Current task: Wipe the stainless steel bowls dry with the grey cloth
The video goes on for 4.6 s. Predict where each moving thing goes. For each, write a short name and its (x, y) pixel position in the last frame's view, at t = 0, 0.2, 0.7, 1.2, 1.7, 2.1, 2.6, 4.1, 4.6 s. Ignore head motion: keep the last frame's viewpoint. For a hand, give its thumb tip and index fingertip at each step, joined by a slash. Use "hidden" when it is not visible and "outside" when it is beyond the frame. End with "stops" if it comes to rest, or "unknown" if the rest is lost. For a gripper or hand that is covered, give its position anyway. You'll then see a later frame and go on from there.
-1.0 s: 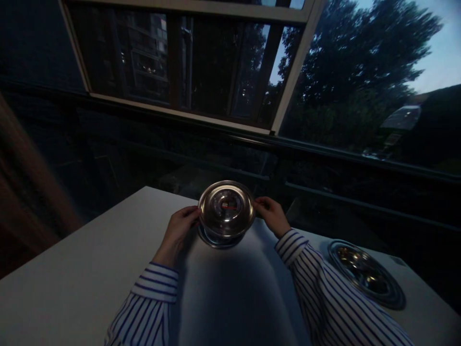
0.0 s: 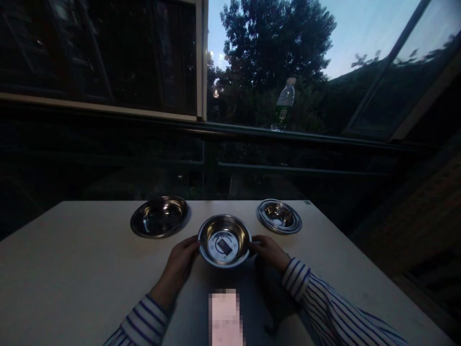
round stainless steel bowl with sticker: (224, 241) (225, 241) (227, 240) (229, 236) (229, 236) (229, 236) (226, 244) (226, 229) (226, 232)
grey cloth: (274, 290) (274, 290) (278, 285) (277, 264) (254, 260) (256, 260) (260, 227) (226, 250) (232, 244)
left hand: (205, 240)/(205, 237) (202, 243)/(203, 239) (211, 254)/(206, 246) (226, 259)/(219, 237) (238, 245)/(241, 241) (229, 236)/(227, 233) (210, 245)/(213, 241) (203, 232)/(207, 221) (202, 228)/(207, 219)
right hand: (249, 243)/(247, 247) (265, 257)/(259, 249) (284, 266)/(285, 252) (290, 250)/(282, 235) (269, 254)/(261, 235) (266, 239)/(259, 236) (265, 241)/(259, 227) (220, 271)/(210, 252) (225, 269)/(215, 253)

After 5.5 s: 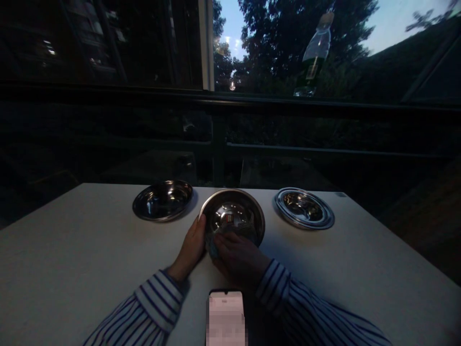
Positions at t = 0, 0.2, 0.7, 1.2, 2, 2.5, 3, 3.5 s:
grey cloth: (228, 238) (225, 234) (225, 230) (226, 230) (225, 232) (224, 228) (223, 232) (224, 232)
left hand: (203, 214)/(210, 209) (203, 213)/(210, 209) (204, 211)/(214, 209) (206, 211)/(216, 211) (203, 211)/(216, 212) (205, 213)/(218, 216) (200, 211)/(212, 210) (196, 210)/(209, 208)
right hand: (214, 259)/(210, 241) (208, 254)/(206, 236) (211, 255)/(208, 234) (213, 252)/(208, 232) (215, 249)/(210, 242) (215, 246)/(211, 240) (211, 254)/(205, 236) (210, 257)/(206, 237)

